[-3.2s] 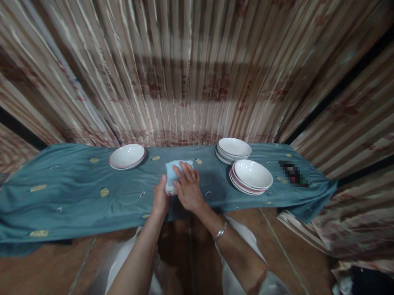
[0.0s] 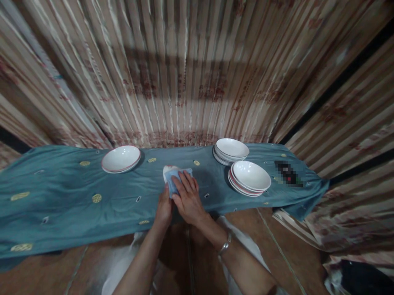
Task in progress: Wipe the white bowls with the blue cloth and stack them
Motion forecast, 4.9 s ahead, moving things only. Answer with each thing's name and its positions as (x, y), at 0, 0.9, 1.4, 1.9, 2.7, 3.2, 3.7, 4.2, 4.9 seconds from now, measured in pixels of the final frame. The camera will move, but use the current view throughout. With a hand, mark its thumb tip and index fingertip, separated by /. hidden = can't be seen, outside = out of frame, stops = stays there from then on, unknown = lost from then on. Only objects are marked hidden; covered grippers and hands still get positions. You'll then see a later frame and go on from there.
white bowl with red flower pattern: (174, 178) (177, 185) (179, 189) (172, 189) (164, 189) (161, 187) (160, 182) (166, 185) (174, 189)
light blue cloth: (177, 179) (178, 176) (182, 171) (182, 177) (178, 183) (172, 190) (166, 195) (167, 186) (175, 174)
right hand: (174, 195)/(172, 178) (182, 186)/(178, 172) (189, 174)/(182, 167) (188, 173)/(180, 170) (176, 192)/(181, 180) (165, 208)/(176, 188) (158, 220)/(163, 196) (164, 205)/(158, 190) (181, 179)/(176, 167)

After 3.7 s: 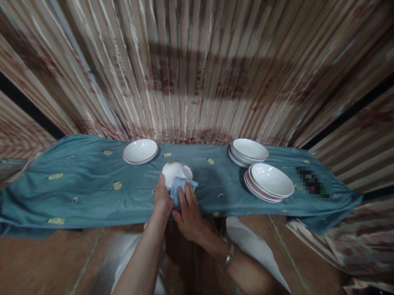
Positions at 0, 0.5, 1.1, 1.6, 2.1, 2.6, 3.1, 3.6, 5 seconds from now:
white bowl with red flower pattern: (175, 175) (181, 179) (190, 184) (194, 182) (186, 181) (182, 180) (179, 178) (174, 174) (185, 180)
light blue cloth: (182, 188) (184, 181) (192, 169) (199, 167) (199, 170) (199, 175) (195, 177) (184, 181) (185, 170)
right hand: (173, 212)/(180, 189) (180, 198)/(174, 183) (198, 175)/(193, 163) (206, 165)/(198, 161) (204, 167)/(195, 167) (202, 173)/(196, 168) (196, 180)/(196, 172) (180, 196)/(187, 178) (185, 183)/(182, 169)

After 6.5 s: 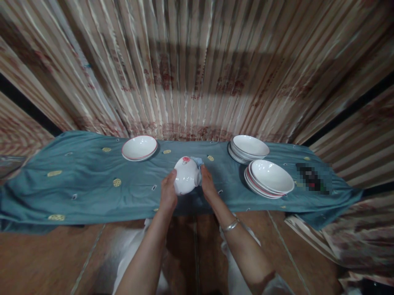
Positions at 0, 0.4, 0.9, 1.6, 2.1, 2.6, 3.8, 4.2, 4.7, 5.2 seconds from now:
white bowl with red flower pattern: (186, 175) (183, 178) (179, 175) (182, 171) (191, 171) (200, 178) (204, 185) (209, 185) (216, 184) (215, 185)
light blue cloth: (198, 165) (197, 168) (195, 172) (194, 172) (202, 169) (218, 162) (206, 176) (207, 183) (204, 175) (211, 174)
left hand: (178, 169)/(182, 173) (172, 169)/(177, 170) (169, 166)/(174, 166) (177, 168)/(181, 169) (189, 172)/(192, 178) (212, 192)/(211, 193) (201, 191)/(198, 182) (203, 192)/(197, 179) (206, 189)/(199, 176) (208, 191)/(200, 176)

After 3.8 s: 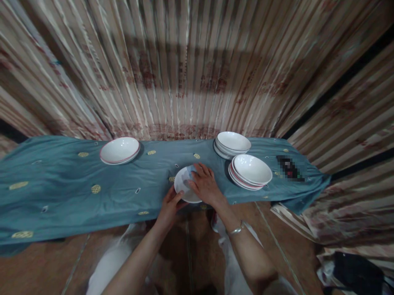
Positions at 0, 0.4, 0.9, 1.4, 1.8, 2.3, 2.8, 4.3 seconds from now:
white bowl with red flower pattern: (188, 184) (194, 184) (200, 182) (199, 183) (198, 182) (199, 181) (202, 184) (200, 181)
light blue cloth: (190, 175) (193, 181) (188, 174) (196, 172) (197, 179) (191, 181) (195, 172) (191, 182)
left hand: (184, 190)/(183, 182) (187, 191)/(182, 179) (190, 188)/(184, 176) (192, 190)/(185, 176) (191, 188)/(184, 175) (190, 187)/(183, 175) (196, 190)/(188, 174) (192, 187)/(185, 174)
right hand: (189, 181)/(190, 176) (197, 187)/(194, 185) (190, 180)/(185, 173) (199, 174)/(195, 170) (203, 184)/(197, 182) (194, 190)/(188, 189) (196, 175)/(192, 171) (192, 187)/(185, 178)

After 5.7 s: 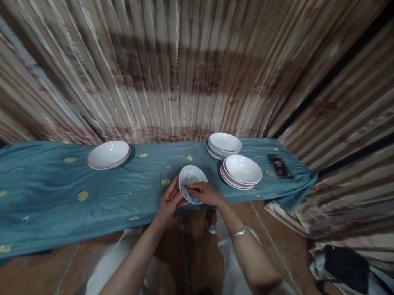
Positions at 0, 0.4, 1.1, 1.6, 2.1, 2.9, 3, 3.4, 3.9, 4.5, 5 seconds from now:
light blue cloth: (190, 189) (185, 182) (191, 171) (184, 184) (200, 172) (186, 186) (188, 189) (192, 191) (189, 186) (190, 196) (199, 199)
right hand: (187, 191)/(183, 195) (185, 185)/(179, 176) (193, 175)/(190, 166) (187, 182)/(180, 178) (201, 174)/(198, 166) (188, 185)/(183, 181) (188, 189)/(184, 187) (195, 193)/(189, 194) (187, 186)/(183, 180) (189, 199)/(185, 194) (199, 201)/(194, 200)

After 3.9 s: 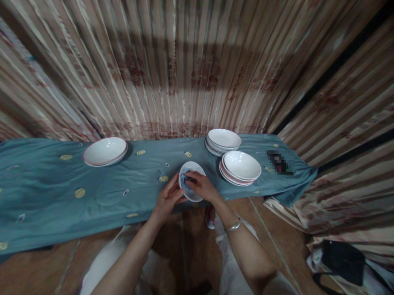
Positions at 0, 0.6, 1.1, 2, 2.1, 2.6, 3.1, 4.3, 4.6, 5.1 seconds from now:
white bowl with red flower pattern: (193, 181) (192, 181) (190, 179) (191, 179) (191, 180) (189, 179) (181, 168) (245, 157) (242, 159) (240, 160)
light blue cloth: (187, 183) (188, 193) (197, 196) (198, 171) (198, 171) (197, 170) (201, 164) (267, 158) (264, 159) (263, 156)
left hand: (186, 189)/(179, 172) (185, 188)/(178, 173) (182, 184)/(174, 172) (182, 184)/(178, 177) (183, 185)/(178, 177) (180, 185)/(175, 179) (173, 179)/(166, 175) (235, 166)/(230, 151) (233, 168)/(229, 156) (229, 168)/(225, 158)
right hand: (185, 183)/(181, 177) (186, 196)/(183, 191) (197, 198)/(192, 196) (204, 175)/(198, 172) (202, 174)/(197, 171) (202, 173)/(196, 170) (202, 169)/(200, 161) (268, 162)/(267, 156) (264, 164)/(263, 158) (265, 162)/(263, 157)

